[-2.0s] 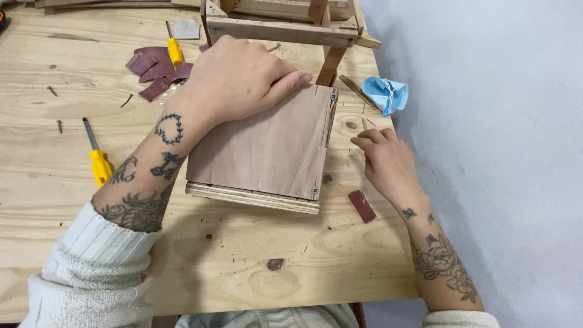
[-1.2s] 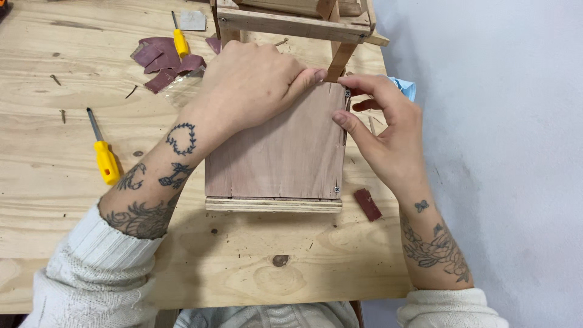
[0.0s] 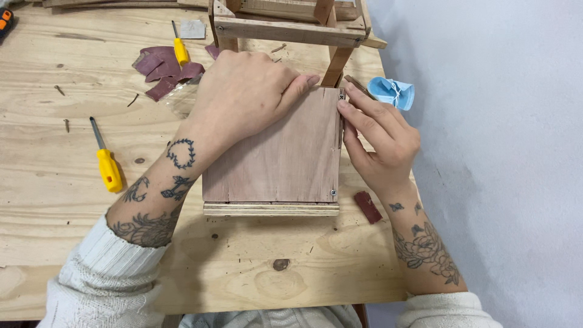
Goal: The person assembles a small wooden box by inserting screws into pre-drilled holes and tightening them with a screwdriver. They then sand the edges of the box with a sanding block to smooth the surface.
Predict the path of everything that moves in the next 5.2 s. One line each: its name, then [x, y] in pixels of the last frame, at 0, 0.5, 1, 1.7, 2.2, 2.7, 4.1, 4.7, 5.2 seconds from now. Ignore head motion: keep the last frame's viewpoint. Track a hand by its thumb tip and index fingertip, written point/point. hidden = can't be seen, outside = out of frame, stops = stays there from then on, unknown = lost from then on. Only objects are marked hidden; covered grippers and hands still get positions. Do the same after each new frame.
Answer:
plywood box: [273, 150] [273, 151] [270, 152] [271, 157] [273, 156] [273, 160] [270, 160] [274, 144] [268, 112]
left hand: [314, 78]/[281, 97] [314, 79]/[278, 98] [312, 80]/[275, 99] [315, 80]/[280, 102] [313, 85]/[277, 104] [323, 104]/[272, 112] [324, 89]/[277, 106] [312, 66]/[275, 84] [134, 88]/[135, 89]
right hand: [347, 113]/[340, 103] [339, 96]/[358, 113] [347, 94]/[353, 110] [352, 101]/[358, 117] [399, 157]/[405, 167] [348, 159]/[369, 170] [333, 112]/[336, 95] [335, 95]/[335, 79] [335, 80]/[330, 65]

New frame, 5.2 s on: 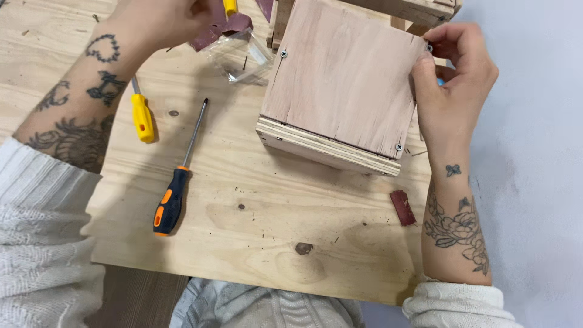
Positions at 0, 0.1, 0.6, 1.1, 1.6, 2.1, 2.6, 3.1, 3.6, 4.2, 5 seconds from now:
plywood box: [342, 87] [345, 85] [340, 98] [352, 135] [373, 180] [347, 146] stops
thin dark nail: [175, 46] [175, 46] [175, 47] outside [459, 160] [428, 197] [421, 197] [430, 197] [431, 193] stops
left hand: [184, 32]/[184, 34] [172, 39]/[181, 45] [168, 48]/[158, 41] [264, 3]/[268, 6] [433, 147]/[447, 121] [412, 89]/[409, 78] [413, 88]/[407, 77] [408, 86]/[406, 77] stops
right hand: [428, 62]/[427, 43] [427, 61]/[426, 43] [427, 68]/[418, 56] [435, 157]/[420, 155] [451, 168]/[460, 165] [427, 201]/[431, 200] [403, 208]/[410, 204] [435, 211]/[435, 208] [430, 203]/[427, 201] [419, 204]/[423, 202] [443, 199]/[436, 193]

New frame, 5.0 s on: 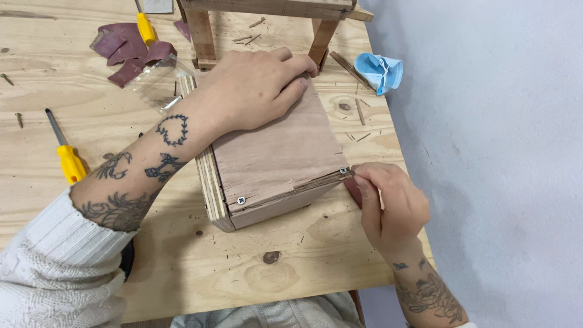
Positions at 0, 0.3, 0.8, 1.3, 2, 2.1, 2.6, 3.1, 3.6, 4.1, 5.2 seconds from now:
right hand: [365, 178]/[359, 174] [352, 181]/[353, 181] [353, 178]/[352, 178] [354, 187]/[348, 183] [345, 185]/[345, 184] [343, 185]/[343, 184] [349, 183]/[346, 179] [343, 184]/[342, 183] [346, 183]/[343, 185] [345, 177]/[342, 180] [324, 186]/[324, 186]

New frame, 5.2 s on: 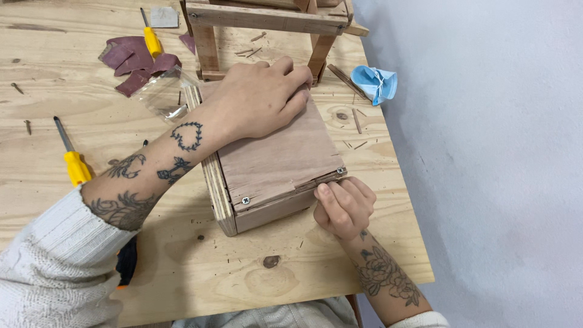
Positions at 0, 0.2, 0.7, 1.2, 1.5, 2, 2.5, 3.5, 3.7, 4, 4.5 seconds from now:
thin dark nail: hidden hidden hidden hidden hidden hidden hidden [387, 176] [382, 173] [381, 178] [368, 159]
left hand: [310, 92]/[300, 83] [310, 92]/[301, 83] [308, 92]/[301, 83] [307, 92]/[301, 83] [308, 90]/[300, 82] [309, 92]/[302, 83] [308, 93]/[301, 82] [330, 176]/[328, 146] [333, 174]/[339, 158] [335, 158]/[348, 171] [361, 121]/[362, 127]
right hand: [322, 189]/[323, 190] [323, 188]/[321, 190] [314, 195]/[317, 185] [320, 205]/[318, 183] [310, 199]/[314, 184] [318, 198]/[317, 177] [323, 189]/[312, 169] [395, 162]/[379, 175] [393, 158]/[378, 173] [389, 164]/[378, 178] [380, 154]/[364, 156]

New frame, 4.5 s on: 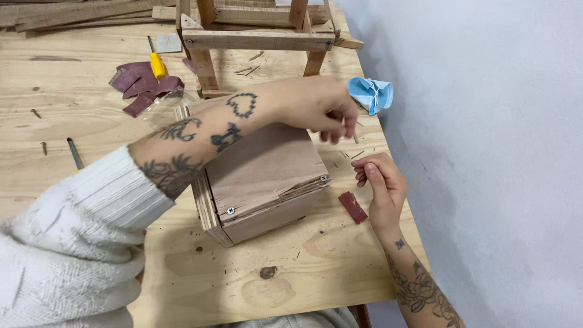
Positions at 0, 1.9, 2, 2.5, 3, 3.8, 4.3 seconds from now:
plywood box: [258, 169] [258, 169] [258, 169] [258, 169] [258, 169] [251, 165] [247, 163]
black and orange screwdriver: [120, 269] [120, 269] [120, 269] [99, 230] [151, 260] [443, 68] [423, 64]
thin dark nail: [358, 167] hidden hidden [141, 224] stops
left hand: [346, 131]/[348, 137] [156, 119]/[149, 90] [150, 128]/[142, 108] [132, 199]/[125, 211] [188, 217]/[197, 233] [238, 216]/[242, 198] [227, 215]/[232, 196]
right hand: [368, 161]/[354, 164] [233, 307]/[235, 303] [217, 308]/[219, 303] [169, 252]/[139, 241] outside outside outside

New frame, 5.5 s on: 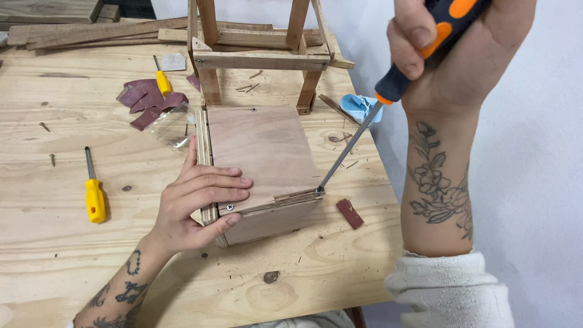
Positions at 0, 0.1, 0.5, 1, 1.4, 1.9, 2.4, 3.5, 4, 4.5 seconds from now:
black and orange screwdriver: [389, 89] [381, 87] [380, 89] [378, 129] [353, 109] [345, 112] [378, 103] [443, 128] [263, 162] [119, 190]
left hand: [242, 215]/[247, 197] [242, 215]/[245, 197] [256, 220]/[243, 193] [256, 220]/[240, 194] [256, 219]/[238, 194] [254, 220]/[237, 196] [252, 217]/[235, 194] [251, 210]/[234, 194] [289, 322]/[306, 321] [133, 192]/[133, 188]
right hand: outside outside outside/[450, 11] outside outside outside outside outside/[555, 41] unknown

